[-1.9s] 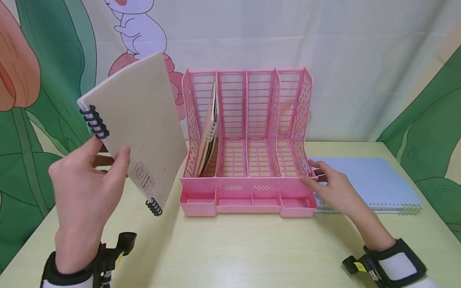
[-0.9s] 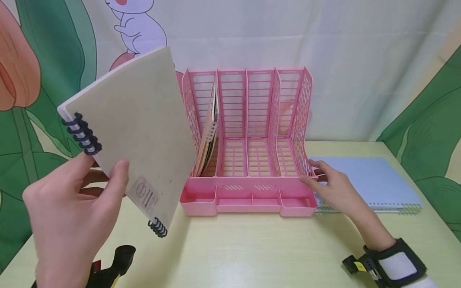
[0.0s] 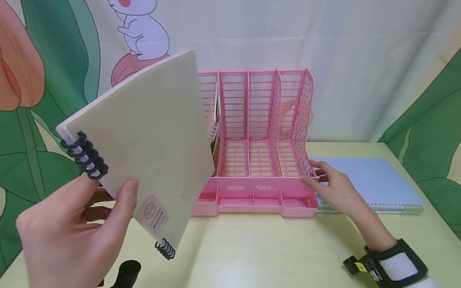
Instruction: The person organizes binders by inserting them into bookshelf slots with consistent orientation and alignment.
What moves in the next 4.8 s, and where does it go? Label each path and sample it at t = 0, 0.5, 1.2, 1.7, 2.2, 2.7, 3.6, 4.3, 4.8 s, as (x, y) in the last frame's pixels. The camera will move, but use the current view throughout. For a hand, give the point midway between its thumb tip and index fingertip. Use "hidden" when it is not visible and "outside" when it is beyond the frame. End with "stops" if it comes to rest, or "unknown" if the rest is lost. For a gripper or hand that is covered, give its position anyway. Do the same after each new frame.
cream binder with black rings: (150, 146) (180, 144) (199, 134) (208, 127) (215, 120) (220, 114) (232, 100) (239, 101) (243, 102)
left hand: (134, 181) (156, 182) (182, 160) (190, 150) (201, 136) (207, 132) (221, 116) (233, 110) (235, 112)

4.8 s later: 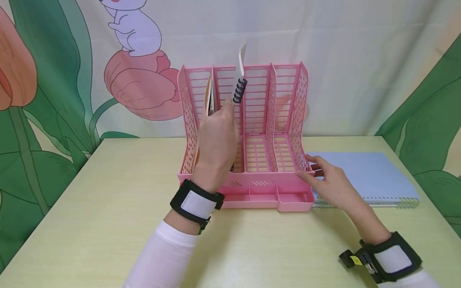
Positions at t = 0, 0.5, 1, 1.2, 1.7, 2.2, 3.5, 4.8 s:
cream binder with black rings: (237, 98) (238, 100) (238, 103) (237, 105) (236, 109) (236, 111) (237, 118) (236, 120)
left hand: (228, 108) (228, 109) (228, 113) (229, 115) (227, 123) (228, 128) (230, 147) (194, 139)

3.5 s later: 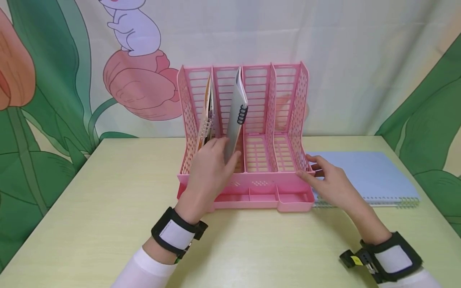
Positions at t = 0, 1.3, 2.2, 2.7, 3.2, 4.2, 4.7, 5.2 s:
left hand: (229, 147) (193, 139) (190, 155) (194, 159) stops
right hand: (288, 162) (287, 162) (288, 162) (288, 163) (288, 163) (289, 163) (292, 175) (305, 189)

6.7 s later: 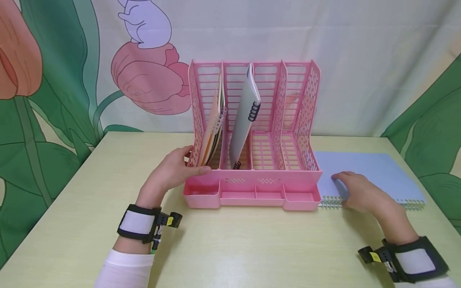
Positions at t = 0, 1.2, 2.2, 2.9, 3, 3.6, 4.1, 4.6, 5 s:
light blue binder with yellow rings: (368, 176) (368, 176) (369, 175) (370, 172) (370, 172) (370, 166) (368, 164) (368, 160) (367, 157)
right hand: (320, 186) (321, 190) (321, 188) (324, 181) (325, 180) (330, 173) (326, 168) (325, 163) (326, 160)

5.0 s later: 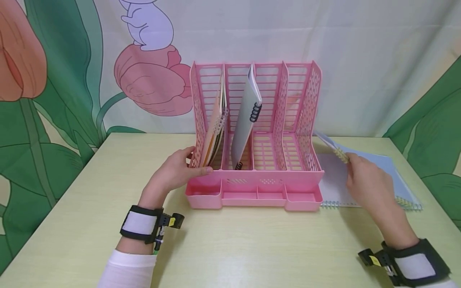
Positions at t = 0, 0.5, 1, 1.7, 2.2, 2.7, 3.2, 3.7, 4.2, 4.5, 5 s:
light blue binder with yellow rings: (369, 158) (356, 150) (345, 146) (349, 132) (352, 130) (357, 131) (360, 132) (356, 132) (354, 133) (358, 132) (359, 131)
right hand: (327, 160) (331, 156) (334, 152) (343, 145) (352, 142) (359, 138) (362, 139) (358, 143) (351, 147) (354, 148) (357, 147)

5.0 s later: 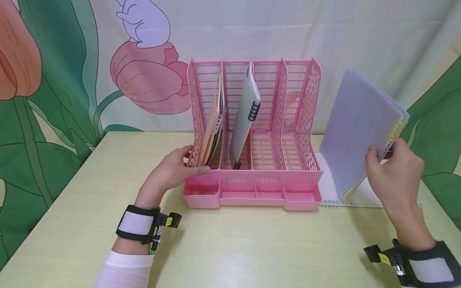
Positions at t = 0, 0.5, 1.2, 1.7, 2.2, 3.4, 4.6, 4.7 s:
light blue binder with yellow rings: (359, 130) (357, 130) (354, 128) (353, 127) (354, 123) (370, 114) (358, 102) (355, 100)
right hand: (356, 146) (354, 146) (351, 145) (350, 143) (353, 140) (369, 134) (359, 125) (357, 124)

